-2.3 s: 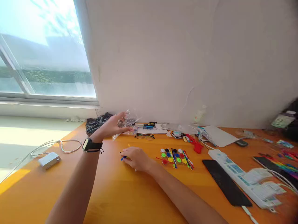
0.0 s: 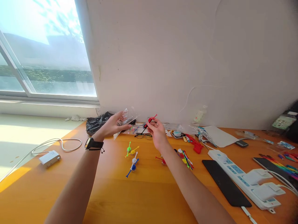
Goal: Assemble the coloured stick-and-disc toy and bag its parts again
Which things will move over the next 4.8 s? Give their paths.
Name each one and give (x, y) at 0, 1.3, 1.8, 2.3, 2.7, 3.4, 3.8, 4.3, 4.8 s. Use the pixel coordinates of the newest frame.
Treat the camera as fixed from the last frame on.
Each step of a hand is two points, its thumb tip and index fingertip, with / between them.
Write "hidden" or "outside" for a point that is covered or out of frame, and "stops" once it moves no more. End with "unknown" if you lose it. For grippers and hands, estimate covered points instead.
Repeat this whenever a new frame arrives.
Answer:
clear plastic zip bag: (126, 119) (147, 122) (140, 111) (138, 112) (134, 114) (145, 122) (143, 121) (138, 115) (137, 115)
red and black stick-and-disc toys: (149, 123) (152, 125) (139, 119) hidden hidden hidden hidden hidden hidden
yellow stick-and-disc toy: (133, 152) (133, 152) (133, 152) (132, 154) (138, 145) (159, 113) (149, 122) (132, 129) (131, 130)
white stick-and-disc toy: (135, 161) (135, 161) (135, 161) (135, 161) (135, 161) (135, 161) (135, 161) (135, 161) (150, 137)
left hand: (132, 125)/(130, 113) (152, 132)/(151, 115) (142, 121)/(140, 106) (139, 121)/(138, 105) (135, 120)/(137, 105) (148, 131)/(150, 115) (146, 129)/(150, 113) (137, 122)/(141, 108) (138, 122)/(142, 108)
right hand: (147, 123)/(151, 119) (157, 117)/(158, 117) (150, 124)/(149, 125) (133, 155)/(133, 157) (141, 135)/(142, 136) (162, 114)/(162, 114) (157, 119)/(152, 119) (138, 146)/(135, 148) unknown

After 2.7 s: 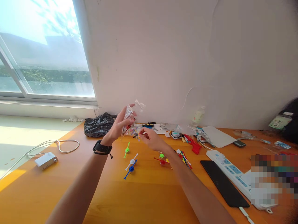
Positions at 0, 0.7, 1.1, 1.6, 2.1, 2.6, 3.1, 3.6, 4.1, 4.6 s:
clear plastic zip bag: (133, 114) (143, 123) (141, 121) (136, 115) (136, 115) (140, 119) (141, 119) (133, 116) (119, 116) (131, 125)
red and black stick-and-disc toys: hidden hidden hidden hidden hidden hidden hidden hidden (122, 126) (131, 133)
yellow stick-and-disc toy: (136, 145) (157, 113) (147, 122) (129, 129) (129, 130) (135, 130) (137, 129) (133, 123) (122, 119) (133, 126)
white stick-and-disc toy: (132, 162) (132, 162) (132, 162) (132, 162) (148, 138) (171, 102) (152, 107) (137, 111) (125, 114) (138, 121)
blue stick-and-disc toy: (131, 169) (131, 169) (131, 169) (131, 169) (131, 169) (131, 169) (131, 169) (127, 176) (142, 144) (178, 95)
left hand: (134, 120)/(135, 105) (147, 131)/(149, 115) (145, 129)/(148, 113) (136, 122)/(140, 108) (136, 122)/(140, 108) (140, 125)/(145, 112) (141, 127)/(146, 112) (125, 116)/(136, 105) (113, 105)/(128, 99) (126, 107)/(146, 109)
right hand: (140, 135)/(141, 136) (160, 114)/(160, 114) (155, 119)/(150, 119) (136, 146)/(134, 148) unknown

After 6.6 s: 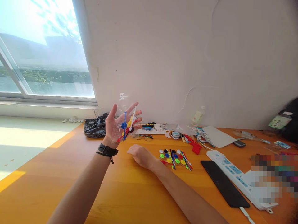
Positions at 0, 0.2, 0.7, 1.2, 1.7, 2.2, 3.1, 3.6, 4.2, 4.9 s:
clear plastic zip bag: (125, 119) (126, 119) (146, 129) (146, 131) (158, 126) (156, 119) (153, 131) (149, 134) (153, 140) (149, 137)
red and black stick-and-disc toys: (127, 133) (127, 133) hidden hidden hidden (152, 131) (151, 138) (149, 144) (151, 153) (146, 146)
yellow stick-and-disc toy: (127, 129) (130, 124) (141, 138) hidden hidden hidden (154, 132) (150, 137) (153, 145) (145, 140)
blue stick-and-disc toy: (124, 125) (124, 126) hidden hidden hidden (159, 117) (158, 133) (156, 139) (160, 147) (155, 139)
green stick-and-disc toy: (139, 137) (145, 130) (174, 112) (166, 123) (159, 133) (160, 121) (158, 132) (154, 137) (157, 144) (155, 141)
left hand: (116, 103)/(138, 103) (117, 104)/(139, 104) (152, 134)/(156, 119) (155, 135)/(158, 118) (158, 132)/(160, 124) (156, 125)/(158, 124) (152, 118)/(153, 123) (145, 115)/(145, 122) (142, 118)/(145, 117) (149, 122)/(149, 115)

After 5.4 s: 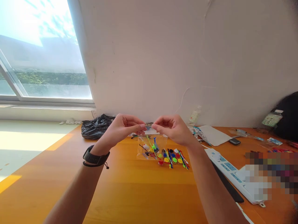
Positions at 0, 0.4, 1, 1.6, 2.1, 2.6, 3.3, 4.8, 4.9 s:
clear plastic zip bag: (151, 143) (146, 145) (147, 141) (147, 136) (148, 134) (147, 137) (145, 136) stops
red and black stick-and-disc toys: (147, 153) (143, 156) (145, 153) (147, 147) (149, 145) (147, 147) (141, 145) stops
yellow stick-and-disc toy: (146, 147) (147, 148) (147, 150) (143, 141) (146, 139) (144, 140) (141, 139) (145, 139) (145, 140)
blue stick-and-disc toy: (156, 149) (151, 150) (153, 147) (153, 141) (155, 139) (154, 139) (149, 136) stops
green stick-and-disc toy: (154, 147) (149, 148) (150, 144) (151, 139) (153, 138) (152, 137) (148, 139) (149, 135) (148, 137)
left hand: (147, 126)/(147, 128) (145, 125)/(145, 126) (142, 122)/(140, 124) (139, 117)/(137, 120) (141, 121)/(142, 119) (137, 119)/(140, 117) (146, 126)/(147, 126) (139, 120)/(142, 116) (139, 121)/(142, 118)
right hand: (152, 127)/(153, 129) (152, 128)/(154, 131) (161, 123)/(159, 125) (158, 119)/(155, 121) (160, 117)/(156, 115) (162, 119)/(158, 116) (158, 120)/(153, 121) (160, 121)/(154, 116) (157, 124)/(151, 118)

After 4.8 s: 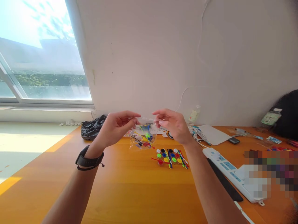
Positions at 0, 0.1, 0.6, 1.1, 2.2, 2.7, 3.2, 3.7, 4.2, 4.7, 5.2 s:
clear plastic zip bag: (143, 134) (142, 135) (147, 140) (144, 136) (146, 136) (145, 143) (147, 124) hidden hidden hidden hidden
red and black stick-and-disc toys: (142, 144) (141, 144) (147, 149) (142, 143) (145, 143) (146, 151) hidden hidden hidden hidden hidden
yellow stick-and-disc toy: (144, 139) (143, 140) (148, 142) (144, 140) (150, 140) hidden hidden hidden hidden hidden hidden
blue stick-and-disc toy: (150, 138) (149, 137) (154, 142) (150, 135) (154, 137) (153, 145) hidden hidden hidden hidden hidden
green stick-and-disc toy: (148, 136) (147, 137) (151, 140) (148, 137) (150, 135) (148, 142) hidden hidden hidden hidden hidden
red arrow stick: (157, 160) (157, 160) (157, 160) (157, 160) (157, 160) (157, 160) (157, 160) (157, 160) (156, 159) (148, 138) (150, 131)
red plastic disc: (160, 162) (160, 162) (160, 162) (160, 162) (160, 162) (160, 162) (160, 162) (160, 162) (161, 162) (149, 140) (149, 133)
left hand: (137, 121)/(140, 117) (138, 121)/(141, 119) (137, 126)/(140, 126) (142, 128)/(143, 129) (139, 123)/(140, 122) (143, 130)/(143, 131) (125, 136)/(125, 135) (125, 137)/(126, 137) (135, 134)/(135, 134) (144, 133)/(144, 135) (149, 133)/(149, 134)
right hand: (158, 121)/(152, 116) (155, 124)/(149, 118) (158, 124)/(152, 123) (153, 123)/(145, 122) (156, 124)/(157, 126) (151, 130)/(149, 132) (156, 123)/(154, 125) (157, 135)/(157, 137) (163, 167)/(162, 159) (149, 142)/(151, 143) (149, 130)/(148, 134)

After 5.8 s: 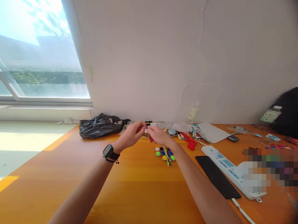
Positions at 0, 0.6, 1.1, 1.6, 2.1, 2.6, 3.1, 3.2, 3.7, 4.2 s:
red arrow stick: (149, 133) (145, 155) (144, 159) (142, 155) (144, 156) (144, 156) (137, 152) (139, 143) (139, 130) (140, 132)
red plastic disc: (145, 126) (135, 149) (138, 149) (141, 149) (138, 145) (138, 149) (130, 138) (130, 133) (135, 128) (137, 130)
left hand: (145, 129)/(143, 132) (135, 154)/(135, 149) (146, 155)/(148, 154) (143, 159)/(144, 155) (137, 149)/(143, 148) (139, 155)/(139, 154) (132, 143)/(133, 139) (132, 139)/(133, 135) (141, 133)/(140, 130) (141, 133)/(142, 131)
right hand: (147, 131)/(149, 137) (155, 146)/(157, 147) (161, 154)/(160, 151) (167, 153)/(167, 150) (161, 154)/(162, 150) (157, 156)/(155, 152) (140, 152)/(140, 151) (139, 144)/(138, 145) (140, 131)/(139, 128) (141, 131)/(140, 130)

